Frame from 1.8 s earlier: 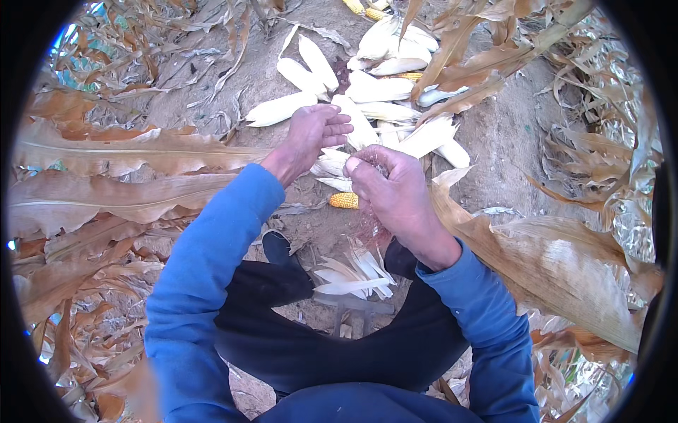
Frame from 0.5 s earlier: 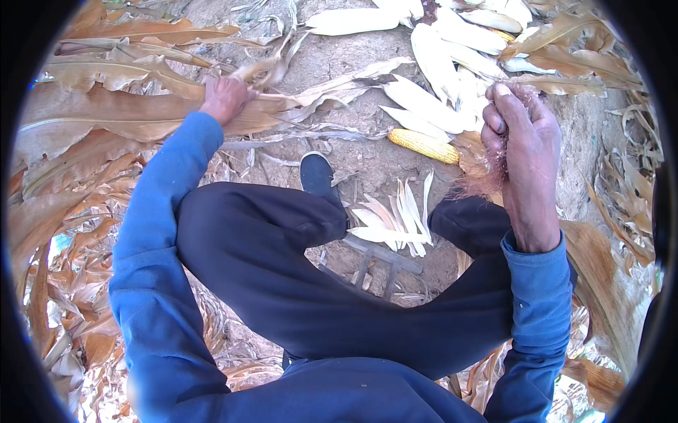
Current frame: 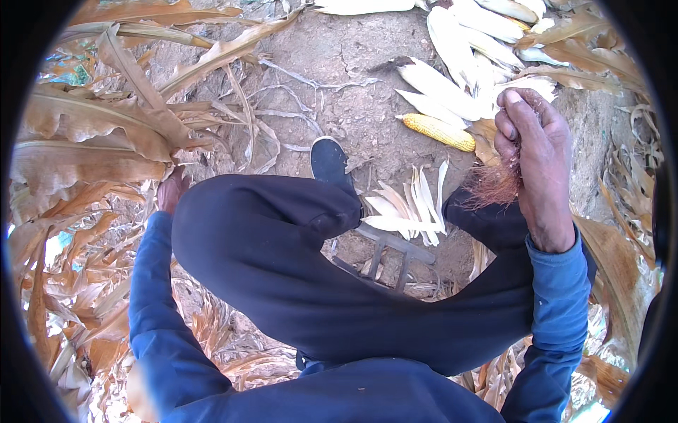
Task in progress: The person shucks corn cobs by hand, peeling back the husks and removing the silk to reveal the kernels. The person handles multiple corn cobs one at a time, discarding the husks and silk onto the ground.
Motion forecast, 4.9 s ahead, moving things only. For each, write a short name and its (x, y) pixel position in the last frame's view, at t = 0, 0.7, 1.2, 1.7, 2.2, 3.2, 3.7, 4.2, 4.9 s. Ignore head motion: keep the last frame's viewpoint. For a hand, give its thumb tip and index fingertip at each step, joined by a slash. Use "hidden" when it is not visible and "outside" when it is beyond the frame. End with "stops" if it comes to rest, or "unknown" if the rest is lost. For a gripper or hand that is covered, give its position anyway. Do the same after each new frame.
reddish corn silk tuft: (493, 182) (503, 196) (469, 106) (343, 64) (326, 53) stops
bare yellow corn cob: (439, 131) (439, 131) (439, 131) (439, 131) (434, 131) (428, 130) (424, 131) outside hidden
dry corn stalk with brown leaves: (106, 132) (117, 120) (135, 93) stops
left hand: (189, 178)/(181, 170) (228, 185)/(231, 183) (139, 319)/(128, 291) (398, 290)/(400, 268) (430, 286)/(438, 252) (396, 281)/(411, 259) (400, 281)/(415, 254) (401, 277)/(417, 254) (407, 280)/(423, 252)
right hand: (505, 98)/(493, 102) (524, 93)/(508, 94) (477, 79)/(467, 80) (355, 47)/(359, 45) (336, 29)/(352, 27) (432, 138)/(433, 123) (421, 148)/(438, 141) outside (438, 111)/(450, 92)

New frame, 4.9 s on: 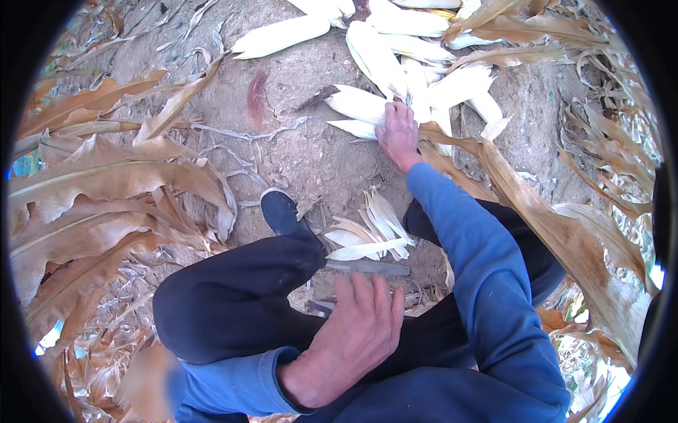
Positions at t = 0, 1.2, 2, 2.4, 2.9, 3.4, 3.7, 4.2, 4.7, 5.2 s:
large corn ear in white husk: (364, 107) (380, 98) (394, 239) (390, 262) (430, 273) (371, 261) (377, 253) (348, 246) (303, 220) (360, 272)
bunch of white husk leaves: hidden hidden hidden hidden hidden hidden hidden (392, 145) (445, 162) (389, 179)
left hand: (376, 318)/(386, 289) (359, 256)/(356, 242) (372, 169)/(370, 154) (349, 178)/(376, 166) (360, 181)/(380, 166) (361, 186)/(350, 163) (386, 210)/(349, 163) (358, 200)/(336, 164) (281, 159)/(301, 148) (318, 174)/(368, 176)
right hand: (381, 127)/(389, 104) (372, 78)/(375, 81) (399, 178)/(376, 144) (419, 178)/(397, 133) (432, 190)/(396, 137) (380, 235)/(367, 189) (389, 223)/(376, 191) (399, 190)/(396, 160) (435, 172)/(402, 205) (398, 191)/(402, 233)

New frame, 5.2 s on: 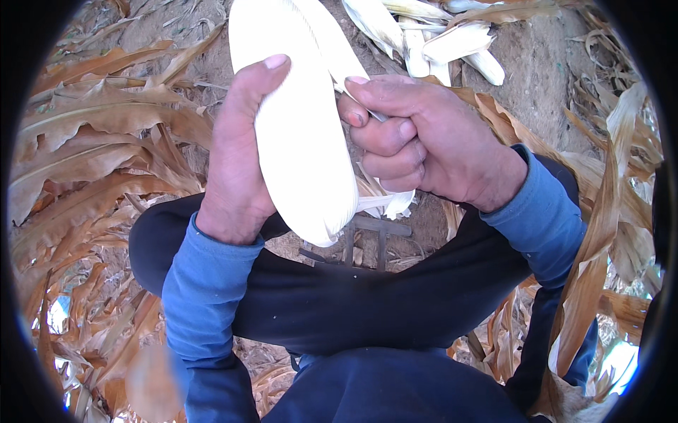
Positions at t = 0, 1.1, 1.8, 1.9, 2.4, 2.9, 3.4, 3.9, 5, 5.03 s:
large corn ear in white husk: (295, 116) (327, 76) (316, 83) (318, 87) (317, 95) (270, 109) (274, 111) (292, 115) (315, 112) (316, 112)
bunch of white husk leaves: (344, 63) (390, 50) (392, 59) (382, 61) (370, 67) (386, 67) (384, 76) (373, 67) (385, 62) (385, 62)
left hand: (272, 57)/(328, 69) (313, 79)/(324, 73) (340, 96)/(304, 68) (345, 101)/(305, 70) (349, 105)/(321, 73) (251, 71)/(273, 68) (247, 69)/(276, 69) (255, 65)/(293, 63) (282, 61)/(330, 74) (280, 60)/(333, 75)
right hand: (359, 80)/(363, 116) (343, 101)/(349, 95) (352, 113)/(353, 89) (354, 118)/(350, 96) (359, 122)/(357, 101) (378, 56)/(353, 72) (383, 68)/(345, 105) (376, 79)/(362, 103) (343, 106)/(345, 111) (342, 107)/(343, 111)

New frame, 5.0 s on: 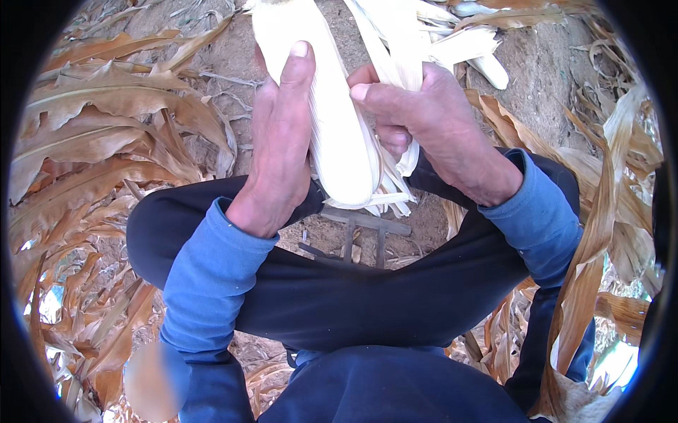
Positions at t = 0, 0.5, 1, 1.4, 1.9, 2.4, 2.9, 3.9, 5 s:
large corn ear in white husk: (327, 100) (337, 98) (326, 83) (334, 87) (336, 85) (308, 93) (300, 99) (321, 110) (316, 110)
bunch of white husk leaves: (398, 55) (398, 59) (418, 43) (405, 56) (409, 57) (416, 57) (409, 55) (473, 59) (345, 78)
left hand: (297, 46)/(345, 66) (307, 53)/(357, 68) (324, 50)/(339, 47) (344, 60)/(329, 47) (362, 91)/(336, 64) (303, 64)/(311, 62) (283, 62)/(308, 70) (327, 75)/(338, 82) (299, 56)/(315, 59)
right hand: (355, 95)/(355, 100) (352, 109)/(362, 119) (370, 70)/(364, 80) (359, 101)/(355, 86) (372, 98)/(369, 84) (396, 70)/(385, 66) (391, 62)/(362, 93) outside/(466, 1) (331, 152)/(350, 125)

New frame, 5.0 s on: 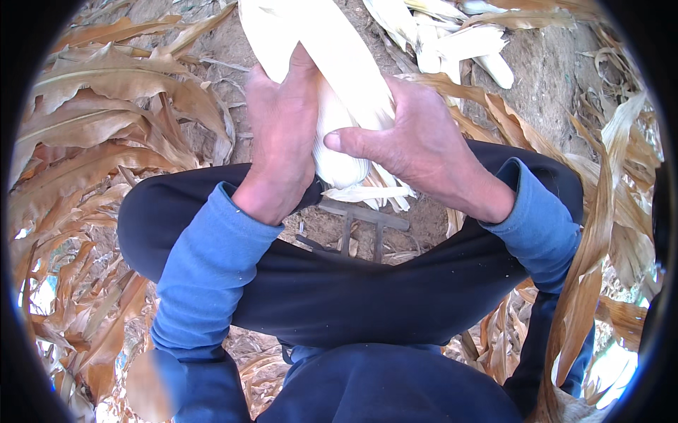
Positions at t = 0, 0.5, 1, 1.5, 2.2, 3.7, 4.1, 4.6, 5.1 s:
large corn ear in white husk: (323, 95) (332, 83) (327, 92) (321, 94) (345, 90) (345, 82) (340, 86) (312, 86) (294, 90)
bunch of white husk leaves: (355, 63) (398, 60) (416, 59) (431, 45) (408, 48) (406, 52) (391, 53) (425, 50) (433, 58)
left hand: (309, 37)/(323, 43) (317, 52)/(334, 51) (334, 68)/(340, 58) (320, 57)/(336, 60) (333, 62)/(351, 63) (366, 80)/(356, 64) (365, 75)/(355, 67) (305, 50)/(318, 51) (272, 47)/(298, 46)
right hand: (338, 139)/(358, 113) (367, 109)/(361, 110) (383, 72)/(372, 92) (394, 40)/(398, 59) (372, 79)/(364, 77) (372, 93)/(368, 77) (380, 91)/(373, 83) (408, 47)/(385, 59) (419, 41)/(393, 71)

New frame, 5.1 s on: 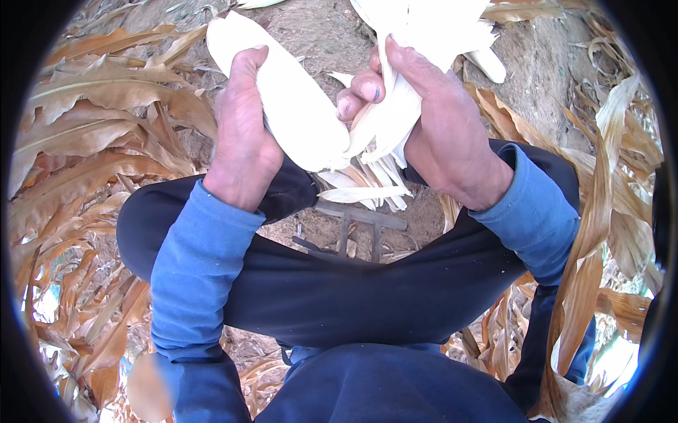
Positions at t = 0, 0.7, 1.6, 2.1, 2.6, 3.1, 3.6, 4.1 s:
large corn ear in white husk: (284, 93) (312, 95) (317, 86) (332, 87) (326, 86) (325, 72) (326, 76) (321, 80)
bunch of white husk leaves: (413, 53) (387, 40) (385, 50) (383, 55) (396, 48) (393, 47) (377, 53) (386, 54)
left hand: (260, 52)/(286, 50) (288, 43)/(338, 53) (305, 41)/(342, 55) (305, 55)/(341, 60) (327, 57)/(333, 50) (344, 69)/(333, 51) (359, 75)/(330, 56) (348, 75)/(339, 61)
right hand: (398, 37)/(374, 69) (362, 51)/(370, 84) (358, 77)/(349, 86) (348, 92)/(350, 83) (361, 70)/(352, 64) (355, 83)/(349, 65) (357, 94)/(357, 84) (363, 82)/(362, 76)

